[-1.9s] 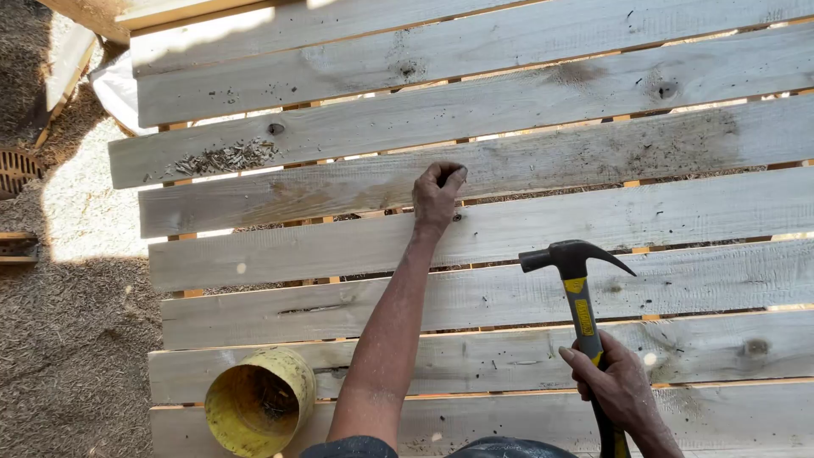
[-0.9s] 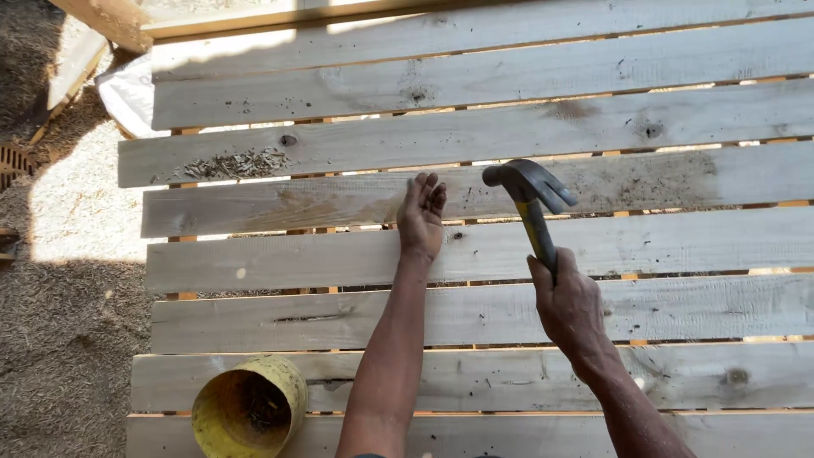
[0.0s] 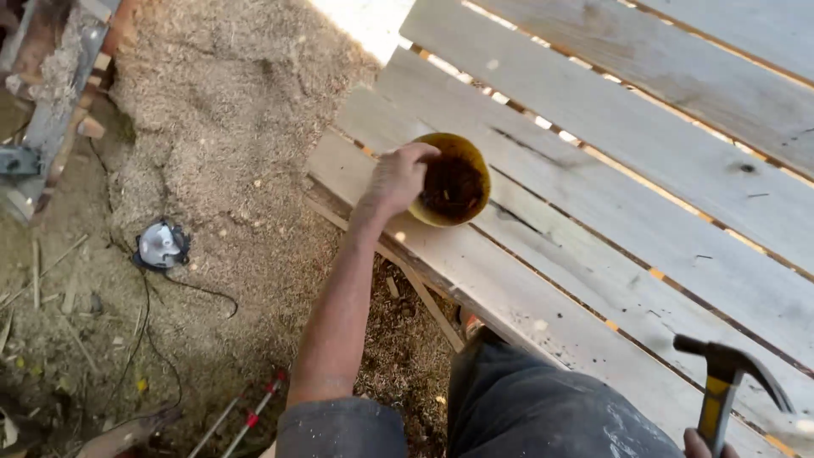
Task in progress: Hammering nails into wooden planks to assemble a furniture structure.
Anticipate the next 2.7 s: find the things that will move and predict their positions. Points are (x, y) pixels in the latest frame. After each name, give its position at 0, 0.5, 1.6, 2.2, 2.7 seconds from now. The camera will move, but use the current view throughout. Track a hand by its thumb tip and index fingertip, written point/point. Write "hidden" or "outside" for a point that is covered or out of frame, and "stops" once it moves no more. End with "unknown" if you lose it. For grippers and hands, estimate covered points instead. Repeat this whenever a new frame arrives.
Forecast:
claw hammer with yellow and gray handle: (715, 410) (690, 410) (704, 406) (707, 418) (685, 410)
left hand: (421, 164)/(437, 153) (426, 192)/(427, 194) (427, 180)/(420, 173) (418, 173)/(442, 163) (399, 159)/(409, 167)
right hand: (701, 419)/(700, 435) (662, 405)/(657, 415) (674, 413)/(660, 419) (678, 418)/(667, 424) (660, 414)/(652, 428)

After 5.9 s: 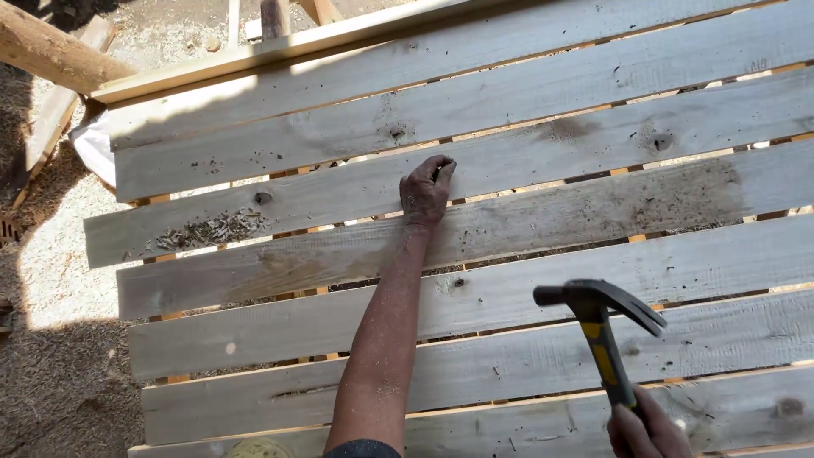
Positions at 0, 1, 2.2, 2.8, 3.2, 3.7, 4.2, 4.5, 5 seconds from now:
claw hammer with yellow and gray handle: hidden (496, 189) (572, 236) (565, 194) (577, 186) (497, 113) (551, 186) outside outside
handful of small metal nails: hidden hidden (477, 317) (461, 192) hidden hidden hidden hidden hidden
single thin metal nail: hidden hidden (524, 299) (487, 197) (453, 93) hidden hidden hidden hidden
left hand: (454, 162)/(450, 158) (453, 159)/(450, 154) (467, 301)/(473, 281) (484, 188)/(484, 189) (451, 91)/(448, 89) (452, 92)/(449, 88) (444, 104)/(441, 96) (400, 274)/(402, 261) outside/(406, 421)

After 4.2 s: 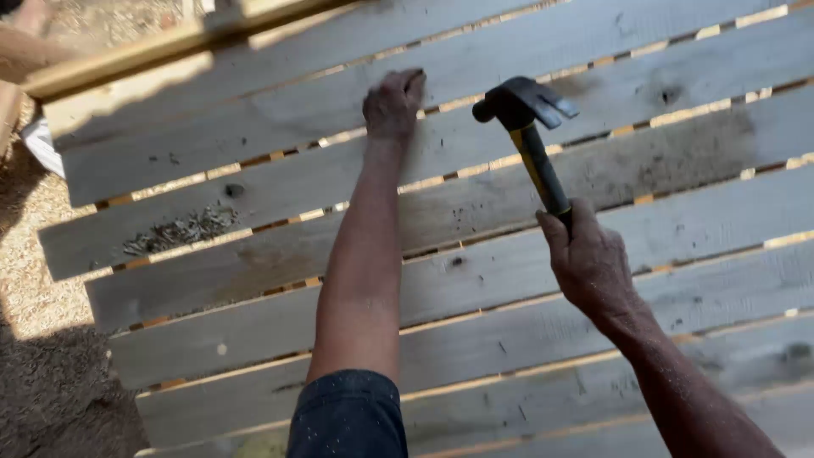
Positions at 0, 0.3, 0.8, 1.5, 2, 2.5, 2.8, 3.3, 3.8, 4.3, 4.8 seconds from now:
claw hammer with yellow and gray handle: (541, 172) (716, 453) outside outside outside outside outside outside outside outside outside
left hand: (421, 92)/(417, 84) (390, 277)/(391, 262) outside/(410, 427) outside/(415, 406) outside/(417, 412) outside/(401, 424) outside/(418, 413) stops
right hand: (545, 223)/(559, 223) outside outside outside outside outside outside outside outside outside outside

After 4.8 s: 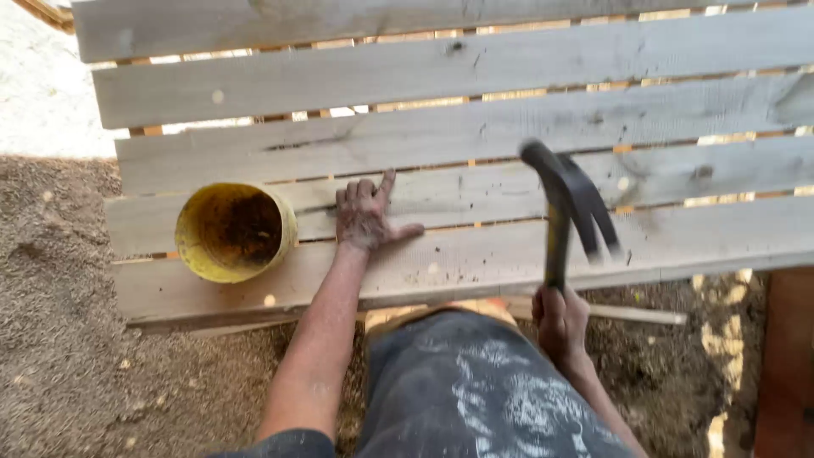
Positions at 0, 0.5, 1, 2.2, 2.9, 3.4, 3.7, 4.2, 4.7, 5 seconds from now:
claw hammer with yellow and gray handle: (558, 242) (536, 266) (569, 238) (553, 250) (556, 231) (536, 244) (463, 236) (537, 228) (527, 196) (657, 226)
left hand: (425, 229)/(390, 166) (408, 192)/(378, 149) (386, 170)/(359, 107) (389, 168)/(358, 106) (390, 159)/(357, 98) (387, 159)/(352, 97) (386, 160)/(347, 96) (385, 157)/(350, 98) (385, 151)/(350, 86) (386, 152)/(352, 85)
right hand: (548, 281)/(538, 298) (550, 299)/(558, 304) (583, 257)/(607, 234) (567, 264)/(583, 248) (574, 245)/(587, 221) (561, 247)/(566, 224) (573, 233)/(573, 220) (557, 237)/(573, 215) (541, 243)/(529, 253) (594, 230)/(559, 229)

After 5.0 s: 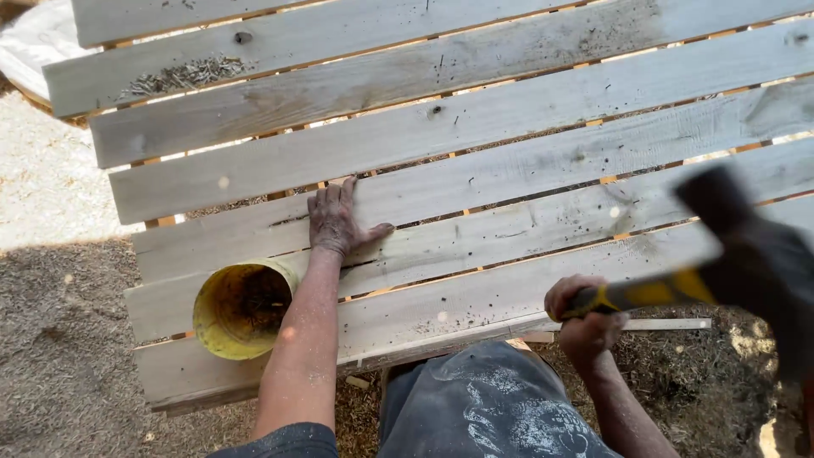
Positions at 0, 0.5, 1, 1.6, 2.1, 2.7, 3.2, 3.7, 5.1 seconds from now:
claw hammer with yellow and gray handle: (655, 290) (613, 239) (564, 231) (524, 223) (547, 257) (570, 79) (523, 73) (563, 122) (554, 203)
left hand: (390, 231)/(353, 177) (392, 234)/(355, 180) (392, 237)/(352, 183) (386, 246)/(345, 193) (375, 205)/(340, 144) (374, 198)/(334, 141) (375, 193)/(334, 138) (365, 188)/(322, 129) (372, 181)/(333, 126)
right hand: (596, 298)/(563, 296) (595, 262)/(571, 271) (567, 233)/(575, 254) (561, 244)/(579, 247) (571, 267)/(555, 236) (593, 103)/(588, 80) (548, 83)/(537, 65) (572, 145)/(568, 142) (587, 204)/(592, 180)

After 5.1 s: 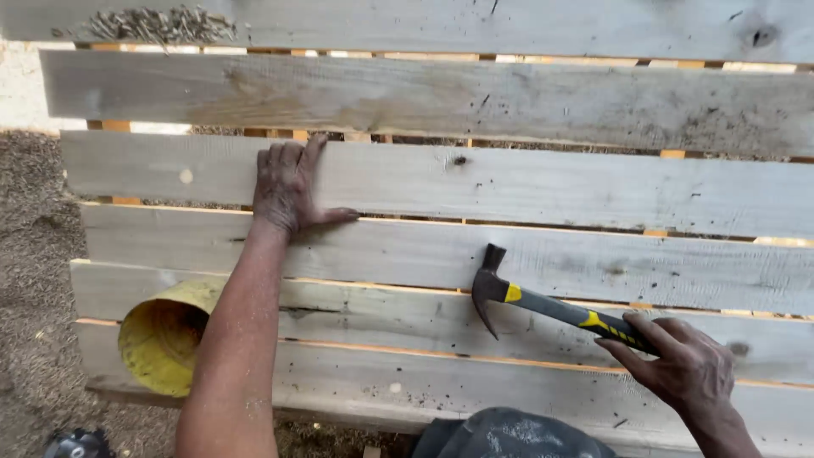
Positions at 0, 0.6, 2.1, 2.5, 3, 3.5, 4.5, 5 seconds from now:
claw hammer with yellow and gray handle: (570, 314) (574, 279) (556, 243) (771, 390) (666, 347) (566, 250) (583, 260) (588, 280)
left hand: (353, 216)/(317, 131) (353, 221)/(316, 135) (358, 221)/(320, 138) (355, 221)/(317, 136) (354, 220)/(318, 138) (356, 222)/(318, 140) (337, 152)/(305, 54) (342, 167)/(311, 75)
right hand: (609, 338)/(630, 311) (606, 313)/(629, 283) (572, 290)/(566, 306) (604, 308)/(599, 303) (589, 337)/(575, 316) (570, 297)/(570, 302) (617, 298)/(622, 277) (615, 327)/(622, 313)

